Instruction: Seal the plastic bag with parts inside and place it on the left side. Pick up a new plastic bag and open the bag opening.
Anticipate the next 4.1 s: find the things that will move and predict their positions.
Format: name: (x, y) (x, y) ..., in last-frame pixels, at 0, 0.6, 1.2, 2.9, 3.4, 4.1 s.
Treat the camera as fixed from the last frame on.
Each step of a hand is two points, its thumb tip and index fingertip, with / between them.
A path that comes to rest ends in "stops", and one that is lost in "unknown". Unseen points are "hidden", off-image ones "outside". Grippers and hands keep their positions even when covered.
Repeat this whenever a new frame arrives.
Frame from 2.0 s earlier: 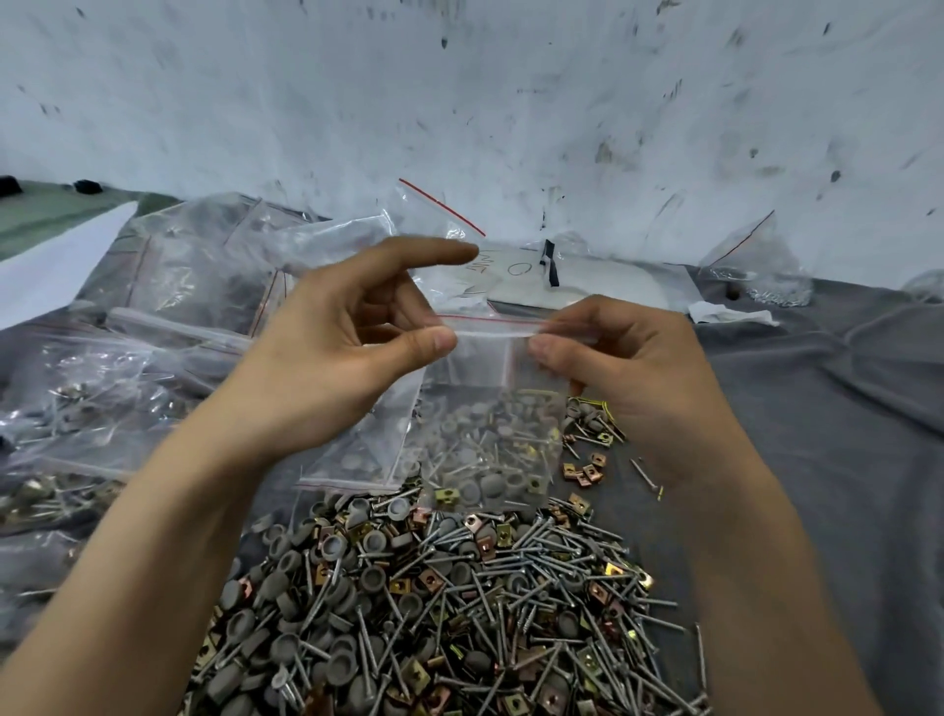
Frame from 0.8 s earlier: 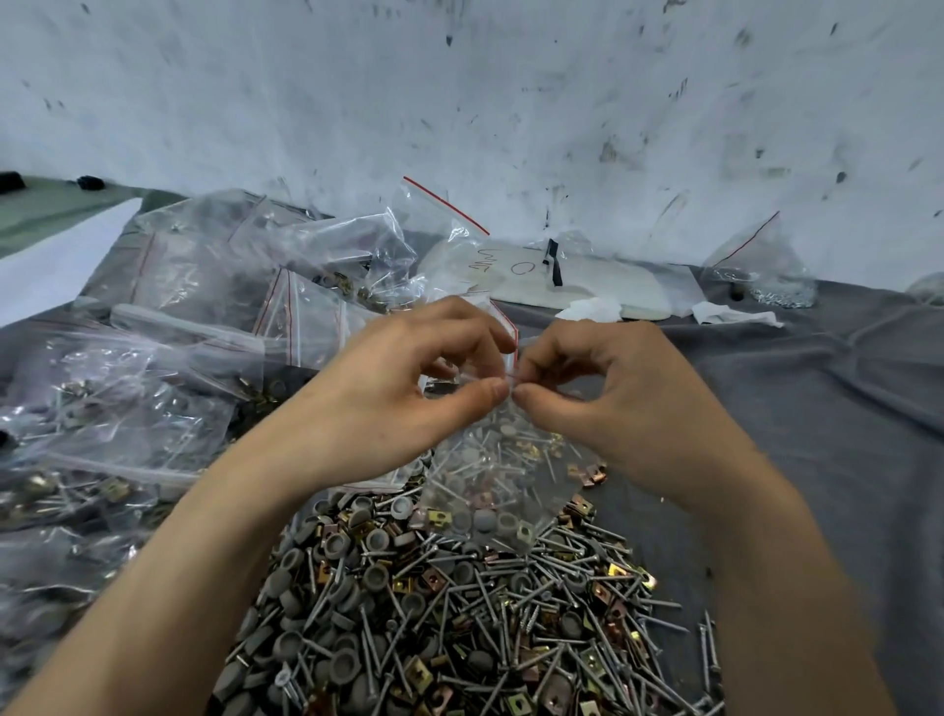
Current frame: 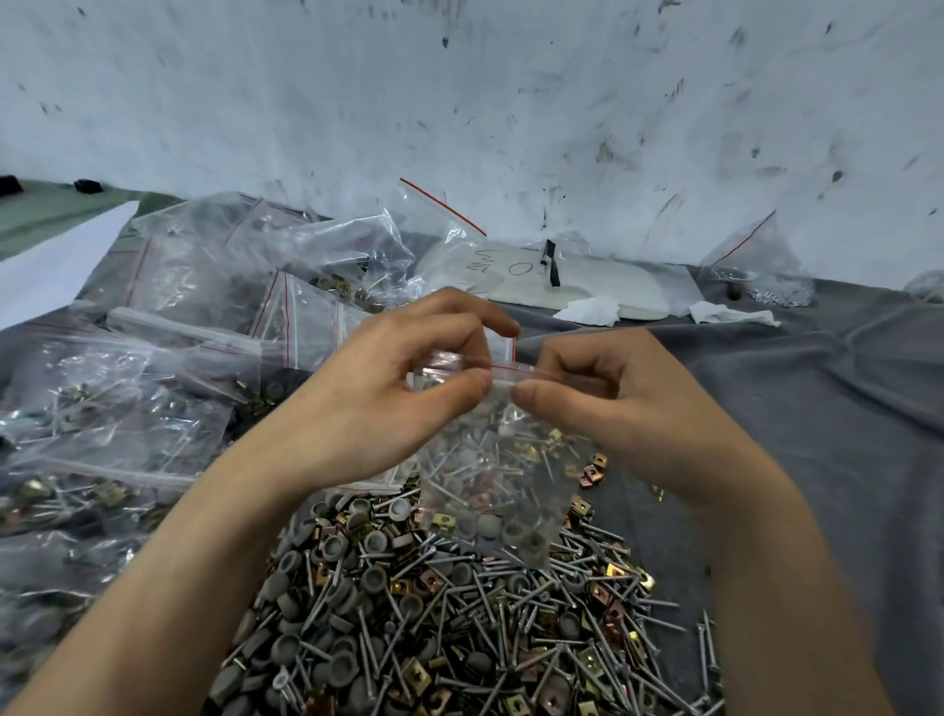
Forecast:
filled clear zip bag: (494, 461) (500, 459) (502, 455) outside stops
left hand: (491, 375)/(479, 391) (511, 381)/(487, 400) (511, 374)/(495, 410) unknown
right hand: (511, 393)/(545, 425) (516, 377)/(558, 424) (543, 355)/(592, 402) unknown

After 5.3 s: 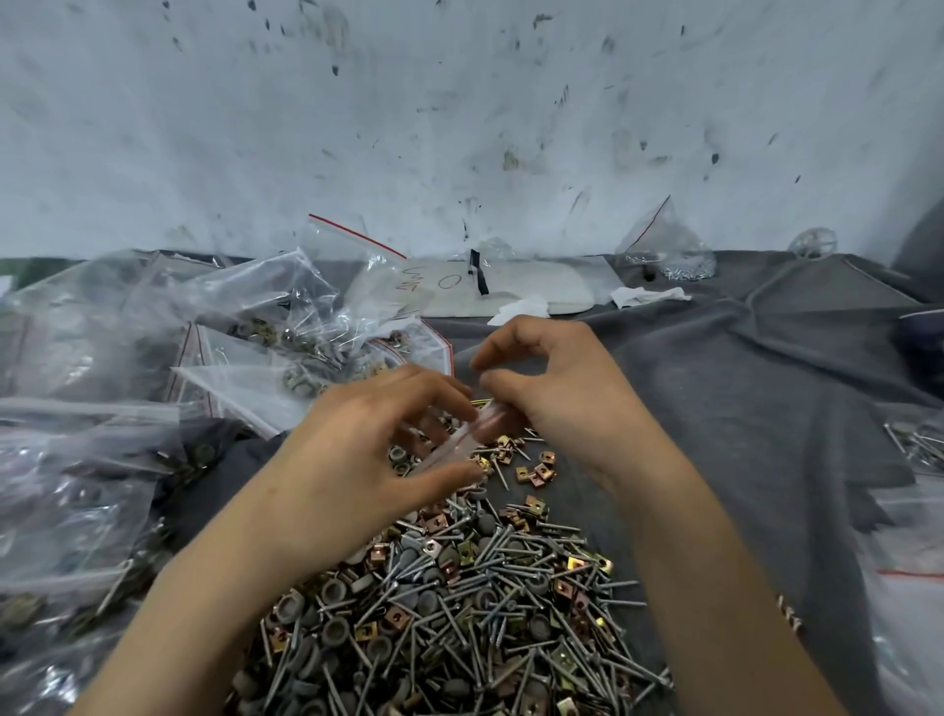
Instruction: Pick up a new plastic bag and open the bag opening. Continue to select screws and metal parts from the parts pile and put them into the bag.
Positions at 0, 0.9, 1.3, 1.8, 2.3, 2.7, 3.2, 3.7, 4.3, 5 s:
clear zip bag with red stripe: (465, 440) (437, 472) (472, 495) (481, 488) (482, 455) (468, 468) (479, 529) (485, 458) (473, 441) (443, 450)
left hand: (496, 469)/(482, 426) (436, 410)/(451, 396) (463, 445)/(494, 424) (497, 464)/(491, 452) (445, 428)/(425, 437) (437, 407)/(443, 420) (466, 474)/(473, 482) (470, 434)/(475, 443) (444, 409)/(452, 421) (465, 388)/(465, 396)
right hand: (484, 384)/(472, 372) (474, 417)/(484, 428) (486, 421)/(487, 447) (490, 401)/(502, 424) (543, 464)/(530, 462) (543, 469)/(541, 458) (548, 347)/(543, 331) (526, 345)/(512, 332) (526, 454)/(514, 448) (470, 379)/(478, 353)

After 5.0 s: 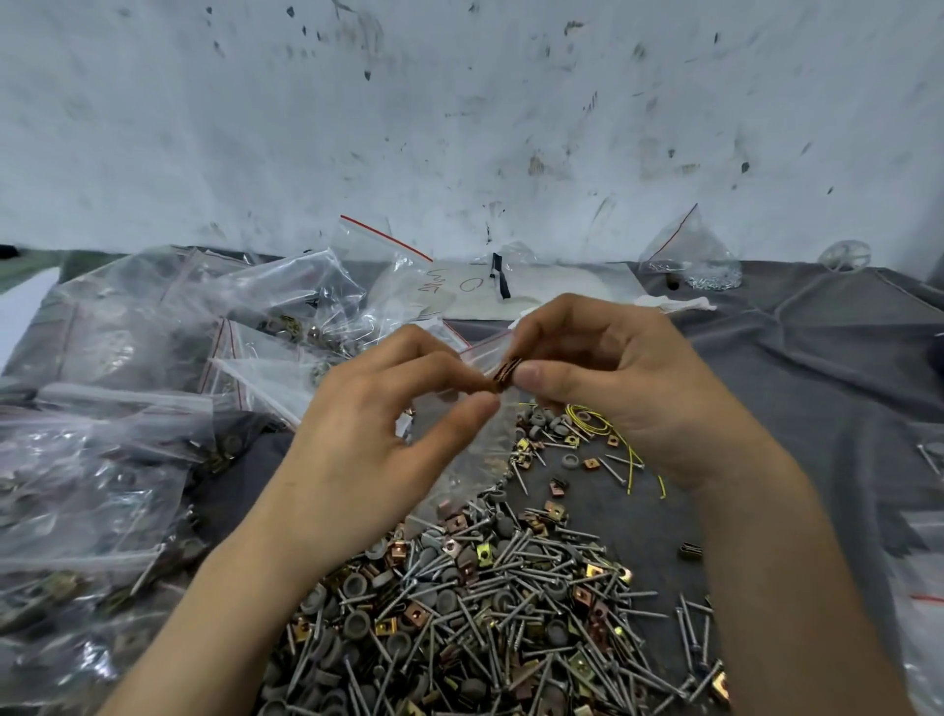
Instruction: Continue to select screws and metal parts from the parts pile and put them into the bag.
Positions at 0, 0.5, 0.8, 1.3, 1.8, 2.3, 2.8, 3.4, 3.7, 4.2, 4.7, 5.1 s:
clear zip bag with red stripe: (472, 450) (491, 473) (494, 490) (478, 509) (460, 505) (464, 527) (475, 541) (507, 555) (483, 542) (452, 505) (455, 500) (447, 481)
bronze metal clip: (503, 375) (497, 390) (502, 400) (501, 411) (474, 407) (475, 401) (477, 393) (500, 402) (460, 385) (447, 370) (437, 358) (423, 314)
gold metal clip: (510, 368) (503, 384) (510, 392) (508, 403) (482, 403) (483, 398) (484, 393) (510, 406) (468, 378) (454, 364) (508, 335) (505, 364)
left hand: (497, 391)/(494, 398) (495, 397)/(508, 405) (506, 409)/(511, 418) (506, 417)/(501, 436) (473, 411)/(469, 423) (491, 388)/(462, 435) (484, 361)/(464, 420) (484, 380)/(483, 434) (462, 351)/(469, 428) (439, 352)/(445, 412) (432, 338)/(433, 408) (406, 317)/(426, 362)
right hand: (502, 381)/(511, 356) (502, 397)/(504, 373) (516, 406)/(506, 387) (514, 407)/(502, 397) (495, 410)/(481, 411) (471, 411)/(495, 429) (479, 401)/(502, 422) (518, 416)/(506, 443) (465, 387)/(467, 419) (451, 372)/(446, 389) (508, 333)/(501, 374) (507, 364)/(484, 396)

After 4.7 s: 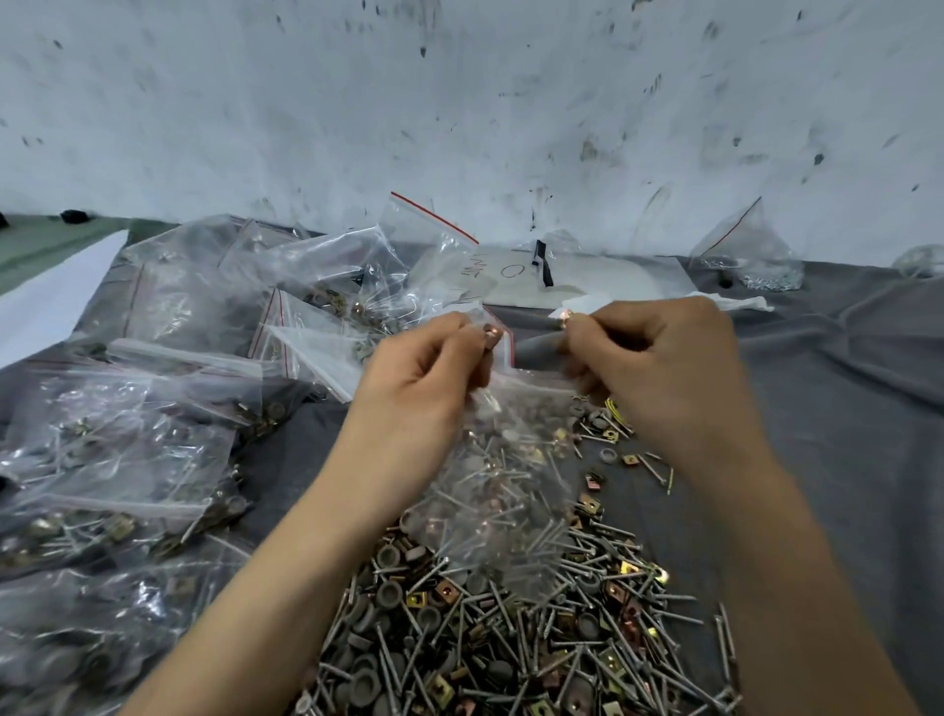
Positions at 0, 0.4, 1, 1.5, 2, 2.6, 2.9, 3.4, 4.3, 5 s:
clear zip bag with red stripe: (501, 480) (494, 460) (492, 473) (495, 471) (533, 444) (483, 429) (485, 429) (485, 423) (520, 429) (521, 434)
bronze metal clip: (491, 335) (482, 288) (508, 302) hidden hidden hidden hidden hidden hidden hidden
gold metal clip: (563, 317) (563, 345) (547, 385) (575, 374) hidden hidden hidden hidden hidden hidden
left hand: (487, 314)/(484, 385) (465, 290)/(480, 338) (491, 296)/(517, 320) (532, 343)/(510, 374) (531, 364)/(527, 369) (499, 338)/(484, 340) (500, 337)/(485, 342) (490, 334)/(481, 337) (507, 363)/(520, 364) (515, 392)/(520, 390)
right hand: (564, 315)/(553, 357) (565, 345)/(539, 376) (546, 381)/(541, 433) (577, 367)/(576, 422) (584, 301)/(605, 327) (583, 479)/(590, 460) (592, 463)/(604, 446) (597, 453)/(592, 450) (566, 318)/(561, 299) (591, 452)/(582, 446)

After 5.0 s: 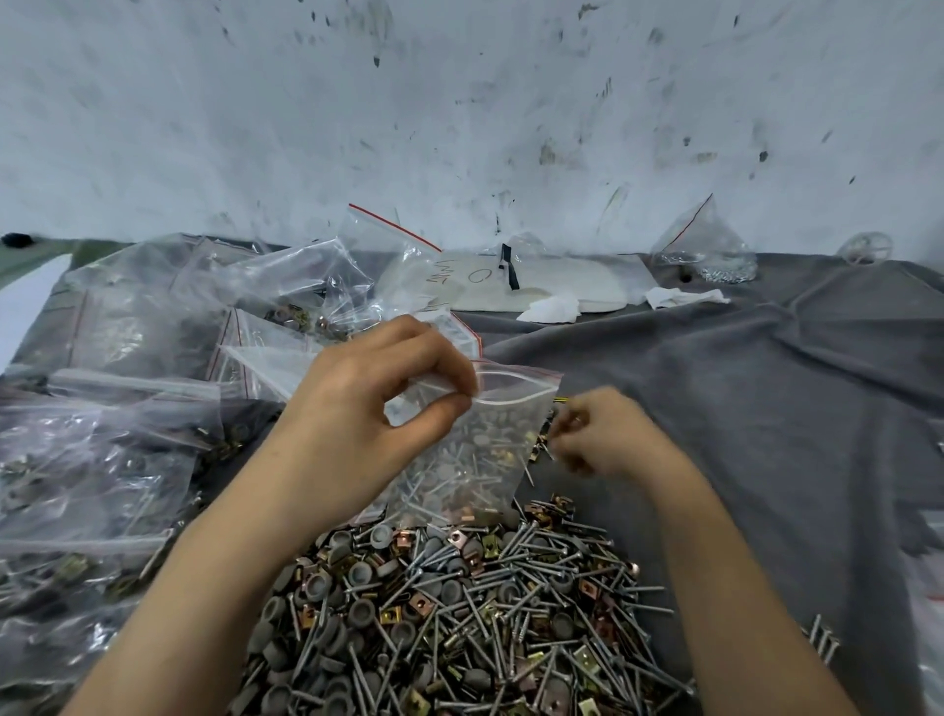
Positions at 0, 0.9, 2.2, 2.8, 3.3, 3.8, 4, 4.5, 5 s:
clear zip bag with red stripe: (479, 443) (470, 422) (470, 424) (478, 427) (474, 425) (474, 421) (479, 430) (463, 411) (462, 413)
silver screw: (627, 460) (627, 460) (627, 460) (627, 460) (627, 460) (598, 370) (587, 336) hidden hidden
silver screw: (527, 472) (527, 472) (527, 472) (527, 472) (527, 472) (527, 472) (527, 472) (527, 472) (528, 395)
left hand: (471, 401)/(476, 399) (462, 369)/(464, 373) (456, 366)/(460, 370) (469, 380)/(473, 383) (461, 368)/(465, 372) (459, 366)/(463, 372) (466, 374)/(472, 380) (445, 354)/(453, 355) (443, 356)/(450, 357)
right hand: (560, 452)/(551, 447) (602, 457)/(585, 452) (605, 480)/(608, 468) (585, 323)/(588, 318) (598, 354)/(592, 351) (615, 418)/(618, 423) (592, 303)/(616, 294) (557, 294)/(572, 299) (523, 456)/(524, 446)

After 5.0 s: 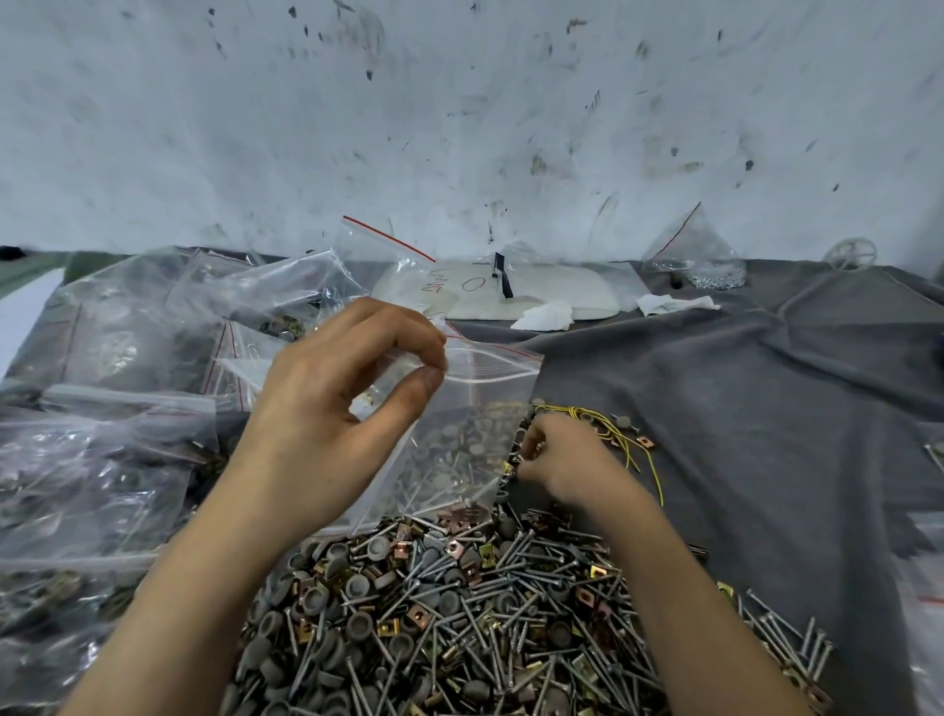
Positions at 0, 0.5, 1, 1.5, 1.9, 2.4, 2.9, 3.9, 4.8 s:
clear zip bag with red stripe: (457, 425) (474, 447) (475, 438) (471, 437) (469, 440) (459, 439) (456, 434) (460, 437) (459, 450)
silver screw: (523, 405) (523, 332) hidden hidden hidden hidden hidden hidden hidden
left hand: (438, 369)/(445, 370) (465, 388)/(472, 392) (457, 379)/(464, 383) (457, 377)/(464, 378) (457, 384)/(463, 382) (445, 372)/(455, 370) (440, 370)/(449, 368) (443, 370)/(450, 371) (449, 379)/(455, 379)
right hand: (518, 464)/(520, 454) (507, 350)/(517, 298) (511, 449)/(507, 441) (501, 474)/(502, 474) (547, 317)/(550, 318) (532, 363)/(529, 369) (507, 459)/(502, 463) (515, 470)/(509, 464) (509, 321)/(509, 327)

